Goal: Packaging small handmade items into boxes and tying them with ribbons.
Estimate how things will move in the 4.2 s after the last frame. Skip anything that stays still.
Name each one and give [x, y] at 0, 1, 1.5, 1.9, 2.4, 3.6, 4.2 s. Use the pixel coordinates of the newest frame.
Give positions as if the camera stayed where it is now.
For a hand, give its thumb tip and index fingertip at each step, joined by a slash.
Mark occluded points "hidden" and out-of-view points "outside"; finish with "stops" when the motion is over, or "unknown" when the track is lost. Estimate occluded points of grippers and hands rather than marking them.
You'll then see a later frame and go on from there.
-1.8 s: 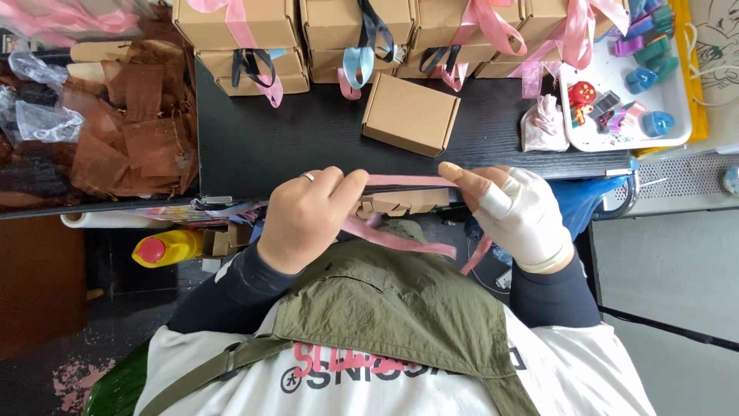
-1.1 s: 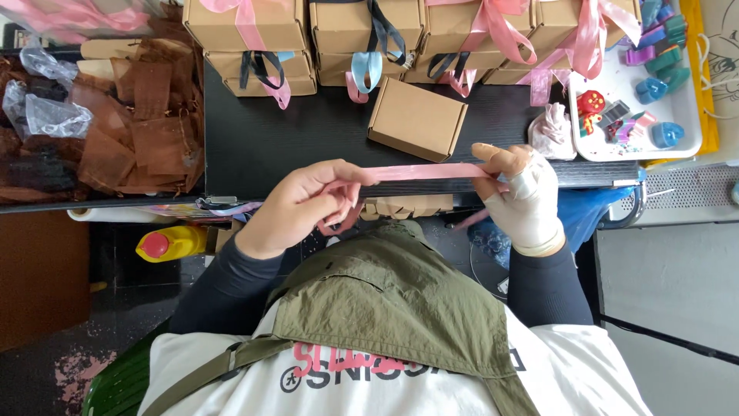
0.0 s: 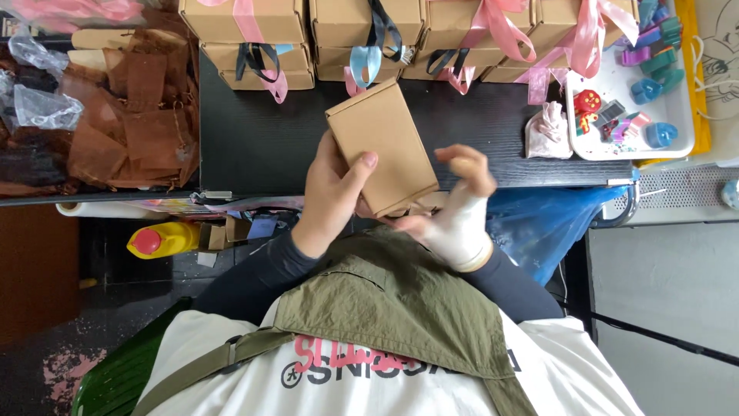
small closed cardboard box: [382, 148] [385, 156] [394, 147] [405, 165] [389, 163] [385, 154] [390, 168]
pink satin ribbon: [398, 220] [447, 162] [401, 168] [436, 146] [459, 150] [435, 152] [411, 178]
left hand: [369, 154]/[360, 126] [382, 158]/[332, 98] [426, 180]/[396, 57] [438, 202]/[431, 89] [404, 219]/[439, 133] [425, 171]/[436, 138] [417, 154]/[407, 98]
right hand: [396, 230]/[459, 162] [479, 169]/[485, 131] [410, 199]/[419, 140] [462, 110]/[433, 106] [525, 109]/[484, 107] [406, 235]/[390, 206] [422, 126]/[435, 88]

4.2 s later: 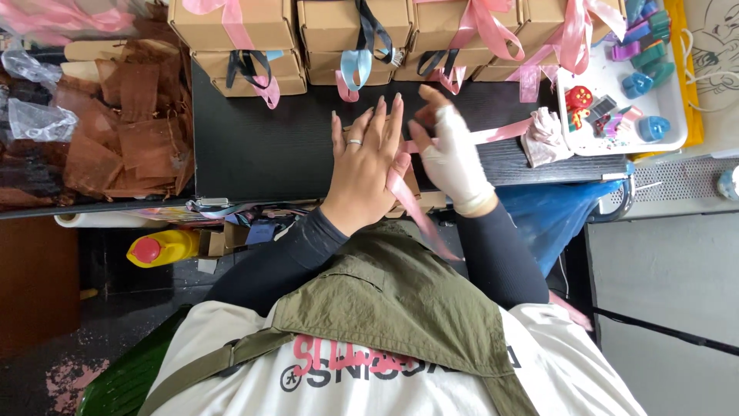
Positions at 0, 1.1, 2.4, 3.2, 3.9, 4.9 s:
small closed cardboard box: [383, 170] [416, 172] [518, 150] [462, 171] [397, 173] [392, 160]
pink satin ribbon: [404, 179] [408, 177] [480, 160] [458, 181] [399, 179] [419, 159]
left hand: [409, 155]/[398, 100] [394, 167]/[404, 135] [398, 208]/[411, 208] [389, 194]/[410, 170] [387, 173]/[366, 126] [416, 190]/[408, 171]
right hand: [415, 127]/[425, 89] [435, 181]/[459, 148] [474, 181]/[464, 156] [514, 168]/[533, 121] [437, 179]/[477, 115] [438, 147]/[435, 119]

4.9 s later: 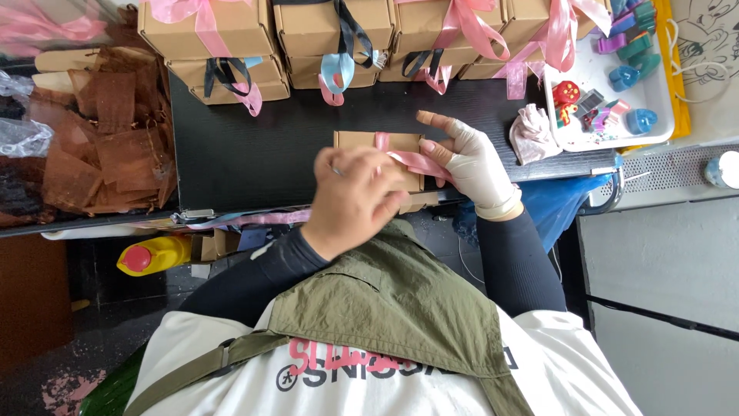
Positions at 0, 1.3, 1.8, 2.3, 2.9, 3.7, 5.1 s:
small closed cardboard box: [379, 159] [379, 159] [378, 161] [389, 164] [394, 162] [389, 165] [377, 168]
pink satin ribbon: [404, 158] [374, 156] [376, 155] [388, 147] [380, 142] [391, 159] [374, 170]
left hand: [402, 190]/[393, 172] [323, 135]/[312, 137] [379, 169]/[368, 149] [382, 155]/[377, 133] [382, 153]/[367, 111] [385, 146]/[370, 108] [343, 178]/[330, 185]
right hand: [423, 145]/[419, 118] [415, 149]/[411, 120] [422, 160]/[416, 131] [416, 115]/[419, 88] [380, 185]/[402, 164] [425, 239]/[428, 220] [407, 161]/[411, 152]

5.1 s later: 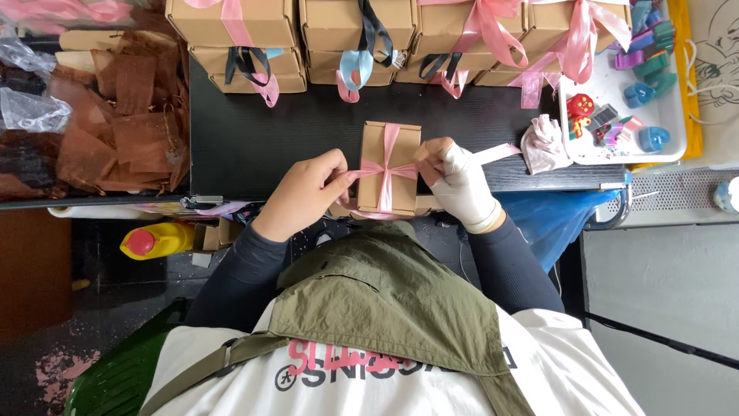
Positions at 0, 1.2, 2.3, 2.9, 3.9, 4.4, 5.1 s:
pink satin ribbon: [386, 170] [373, 168] [375, 170] [375, 171] [377, 172] [374, 181] [395, 184]
left hand: [355, 176]/[341, 183] [326, 167]/[315, 166] [366, 163]/[351, 169] [333, 182]/[332, 208] [382, 169]/[401, 140] [365, 170]/[353, 159] [390, 178]/[416, 150]
right hand: [418, 163]/[423, 155] [413, 198]/[395, 188] [416, 189]/[401, 186] [413, 189]/[400, 186] [418, 193]/[402, 187] [417, 186]/[408, 187] [440, 154]/[447, 120]

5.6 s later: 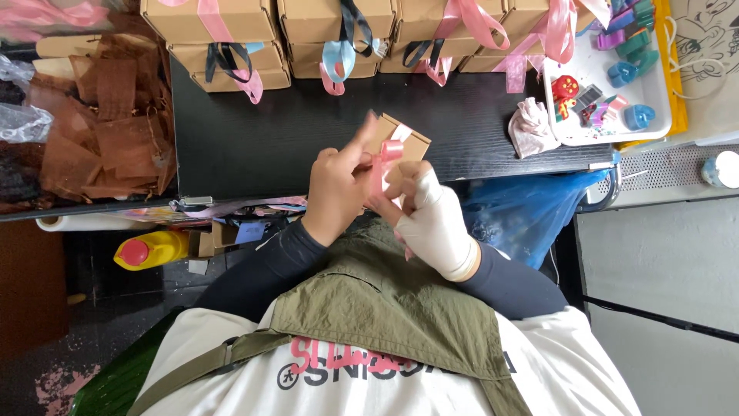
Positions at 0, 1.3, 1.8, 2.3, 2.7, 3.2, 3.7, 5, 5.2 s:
small closed cardboard box: [390, 156] [390, 156] [390, 156] [396, 151] [357, 179] [243, 119] [238, 104] stops
pink satin ribbon: [382, 168] [383, 171] [383, 167] [388, 175] [372, 179] [249, 112] [243, 94] stops
open empty cardboard box: hidden hidden hidden hidden hidden hidden hidden [411, 202] [451, 205]
left hand: [379, 163]/[373, 114] [385, 172]/[369, 139] [330, 167]/[305, 146] [378, 208]/[375, 193] [377, 212]/[367, 170] [243, 140]/[245, 114] [247, 136]/[229, 94] [303, 172]/[305, 166] [362, 221]/[366, 212]
right hand: [375, 202]/[401, 172] [398, 168]/[420, 152] [426, 156]/[447, 146] [381, 186]/[402, 136] [372, 211]/[368, 170] [440, 151]/[459, 128] [470, 158]/[480, 153] [427, 200]/[418, 196] [451, 207]/[442, 201]

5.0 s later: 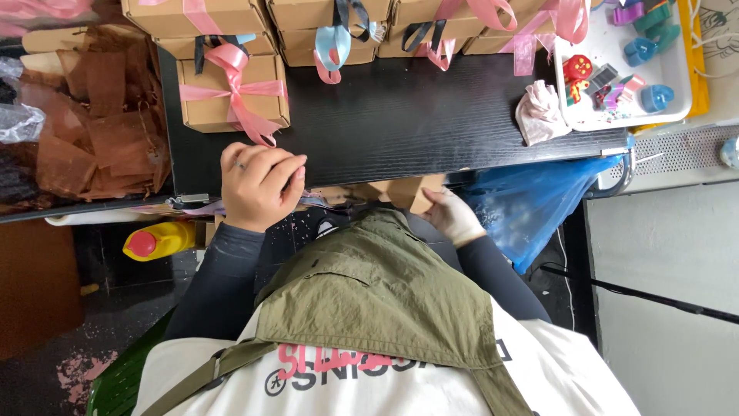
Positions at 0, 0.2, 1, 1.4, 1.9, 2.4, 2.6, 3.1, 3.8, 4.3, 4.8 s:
open empty cardboard box: [413, 193] [454, 195] [438, 171] [362, 93] stops
blue plastic bag: [531, 206] [531, 206] [531, 206] [531, 206] [533, 195] [552, 194] [537, 197] [544, 196] [549, 195] [535, 192] [547, 187]
handful of shredded paper filler: hidden hidden hidden hidden hidden hidden hidden [449, 203] [457, 193] [514, 187] [484, 201]
left hand: [301, 165]/[302, 159] [361, 213]/[365, 205] [389, 172]/[404, 140] [329, 105]/[318, 53] [433, 219]/[446, 210] [442, 221]/[436, 206] [440, 222]/[436, 205] [439, 224]/[439, 211] [451, 217]/[440, 182] [433, 213]/[431, 202] [440, 220]/[446, 206]
right hand: [429, 191]/[420, 187] [453, 197]/[444, 191] [524, 222]/[490, 212] [530, 178]/[584, 178] [489, 188]/[478, 185] [484, 187]/[471, 190] [465, 244]/[472, 247] [438, 194]/[454, 184] [458, 200]/[466, 183] [505, 186]/[501, 176] [514, 203]/[492, 201]

